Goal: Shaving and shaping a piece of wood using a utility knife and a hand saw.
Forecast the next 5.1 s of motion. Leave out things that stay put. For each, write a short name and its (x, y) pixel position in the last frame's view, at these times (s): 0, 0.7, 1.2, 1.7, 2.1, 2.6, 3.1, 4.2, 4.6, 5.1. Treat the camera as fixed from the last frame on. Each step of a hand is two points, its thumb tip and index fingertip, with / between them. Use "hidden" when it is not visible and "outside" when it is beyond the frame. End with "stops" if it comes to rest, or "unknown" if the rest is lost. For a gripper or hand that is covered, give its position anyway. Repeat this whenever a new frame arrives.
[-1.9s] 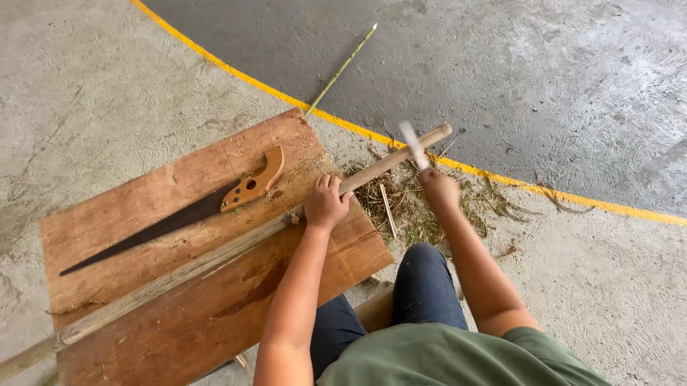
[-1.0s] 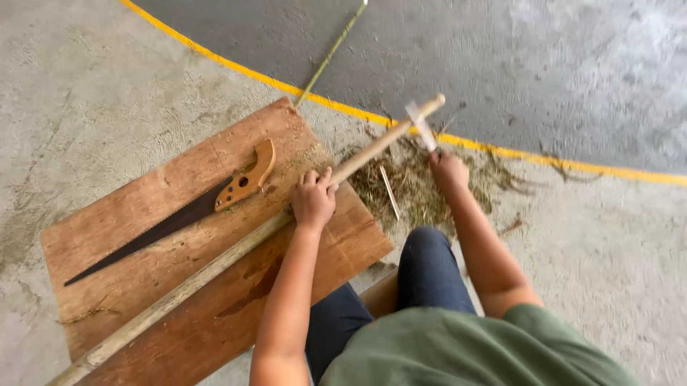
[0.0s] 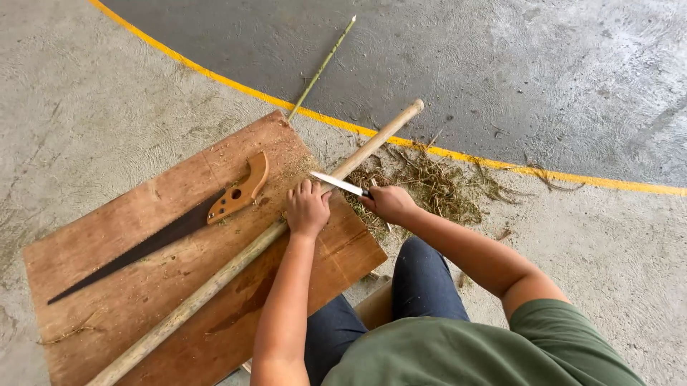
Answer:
long bamboo pole: (247, 255) (241, 247) (249, 259) (249, 251) (249, 250) (249, 251) (252, 254) (253, 243) stops
knife with black handle: (346, 186) (403, 125) (372, 160) (360, 177) (359, 187) (442, 134) (430, 123) (407, 134) (423, 131) (432, 117)
left hand: (328, 191)/(317, 186) (335, 192)/(323, 182) (345, 197)/(333, 186) (342, 193)/(329, 185) (341, 196)/(328, 188) (341, 195)/(332, 183) (344, 198)/(333, 185) (343, 195)/(330, 185) stops
right hand: (371, 190)/(379, 194) (418, 159)/(418, 150) (388, 190)/(392, 186) (394, 183)/(399, 189) (378, 200)/(388, 204) (440, 156)/(439, 167) (437, 155)/(440, 149) (414, 159)/(420, 167) (428, 157)/(427, 164) (434, 139)/(430, 152)

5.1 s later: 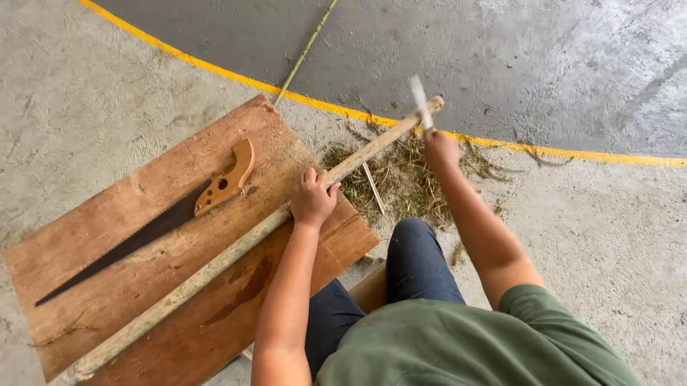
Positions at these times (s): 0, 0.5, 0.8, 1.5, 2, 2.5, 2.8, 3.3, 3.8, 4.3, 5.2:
knife with black handle: (423, 108) (354, 170) (402, 128) (383, 161) (341, 182) (367, 164) (359, 166) (364, 158) (410, 141) (366, 147) (339, 187)
right hand: (426, 131)/(423, 144) (381, 192)/(391, 188) (407, 154)/(409, 164) (387, 179)/(396, 189) (356, 199)/(370, 205) (381, 182)/(390, 188) (376, 181)/(383, 185) (381, 180)/(385, 179) (414, 163)/(417, 177) (384, 170)/(389, 175) (356, 203)/(369, 209)

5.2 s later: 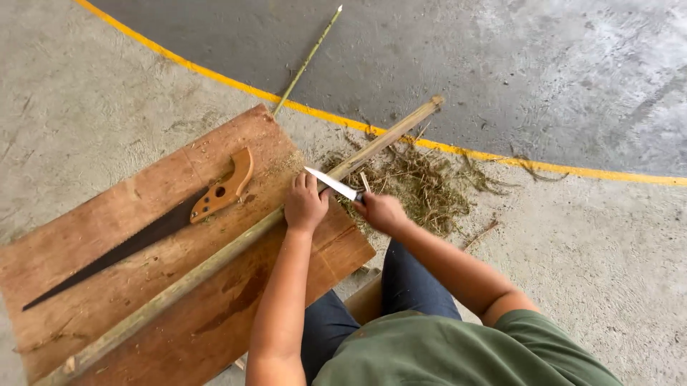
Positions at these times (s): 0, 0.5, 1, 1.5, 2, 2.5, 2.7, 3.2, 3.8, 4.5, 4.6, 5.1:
long bamboo pole: (243, 241) (234, 242) (231, 242) (235, 251) (232, 243) (231, 244) (230, 246) stops
knife with black handle: (338, 187) (388, 140) (420, 113) (347, 156) (392, 123) (350, 163) (417, 118) (389, 135) (365, 157) (353, 155) (358, 160) (446, 121)
left hand: (331, 186)/(315, 178) (322, 188)/(305, 184) (322, 185)/(304, 182) (323, 188)/(305, 183) (324, 190)/(305, 185) (324, 189)/(305, 187) stops
right hand: (355, 203)/(368, 209) (397, 169)/(399, 173) (421, 133)/(425, 150) (372, 177)/(379, 177) (395, 143)/(408, 158) (368, 180)/(374, 188) (419, 141)/(420, 155) (400, 164)/(403, 164) (388, 174)/(390, 183) (385, 174)/(391, 175) (390, 179)/(391, 180) (435, 151)/(438, 154)

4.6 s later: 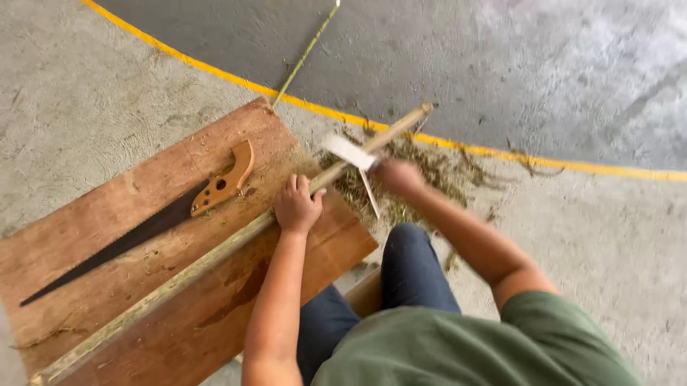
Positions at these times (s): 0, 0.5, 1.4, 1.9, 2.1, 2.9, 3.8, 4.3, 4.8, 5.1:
long bamboo pole: (230, 246) (229, 246) (228, 246) (236, 241) (237, 241) (233, 238) (240, 236) (240, 240) (254, 244) (256, 242)
knife with black handle: (355, 155) (442, 116) (411, 119) (402, 122) (341, 163) (368, 133) (352, 158) (364, 152) (342, 170) (435, 127)
left hand: (323, 188)/(305, 182) (323, 190)/(306, 186) (321, 179)/(305, 181) (328, 184)/(316, 173) (327, 182)/(315, 171) (328, 178)/(313, 167) (332, 178)/(316, 174) (331, 181)/(314, 172) (346, 185)/(332, 180) (349, 184)/(333, 176)
right hand: (387, 174)/(388, 175) (431, 146)/(434, 149) (416, 141)/(424, 153) (410, 143)/(414, 158) (365, 171)/(374, 180) (383, 158)/(392, 163) (380, 160)/(387, 168) (383, 166)/(386, 170) (359, 188)/(372, 191) (432, 152)/(431, 164)

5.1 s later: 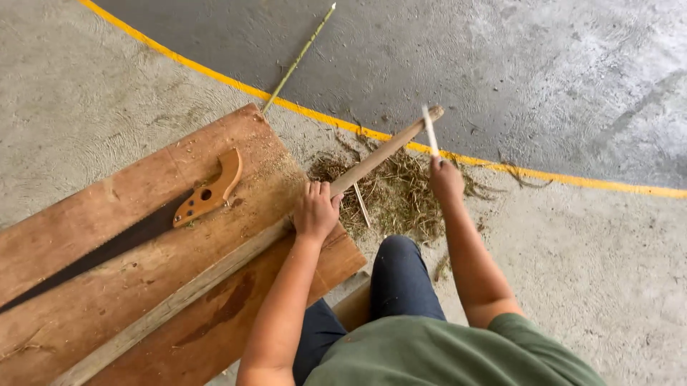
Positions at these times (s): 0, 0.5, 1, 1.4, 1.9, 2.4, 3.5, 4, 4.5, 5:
long bamboo pole: (247, 251) (246, 250) (246, 248) (244, 251) (252, 239) (254, 240) (251, 246) (247, 233) (229, 250) (251, 240)
knife with black handle: (432, 136) (379, 145) (359, 177) (370, 167) (353, 176) (356, 180) (392, 135) (348, 186) (413, 130) (402, 124)
left hand: (343, 193)/(328, 184) (342, 191)/(330, 189) (342, 192)/(330, 187) (337, 194)/(325, 187) (344, 190)/(331, 178) (343, 185)/(329, 174) (341, 185)/(326, 176) (340, 184)/(326, 176) (280, 221)/(264, 206) (302, 209)/(290, 201)
right hand: (428, 161)/(427, 173) (387, 171)/(390, 181) (385, 187)/(393, 190) (389, 185)/(389, 191) (374, 188)/(387, 188) (382, 187)/(391, 191) (412, 162)/(415, 162) (366, 206)/(379, 209) (420, 160)/(421, 158) (406, 154)/(411, 166)

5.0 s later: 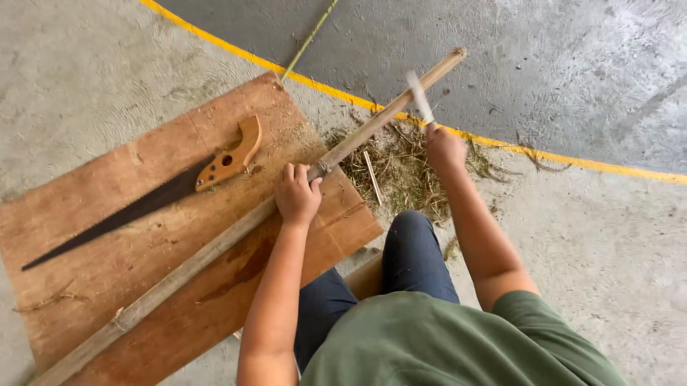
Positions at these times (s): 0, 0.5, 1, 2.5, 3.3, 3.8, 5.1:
long bamboo pole: (268, 208) (268, 213) (266, 208) (266, 212) (268, 208) (266, 209) (277, 221)
knife with black handle: (422, 103) (391, 111) (332, 168) (361, 127) (324, 162) (350, 132) (353, 158)
right hand: (425, 133)/(429, 146) (404, 134)/(411, 149) (374, 182)/(381, 174) (395, 155)/(393, 143) (362, 164)/(370, 167) (370, 151)/(380, 159) (373, 177)/(381, 185)

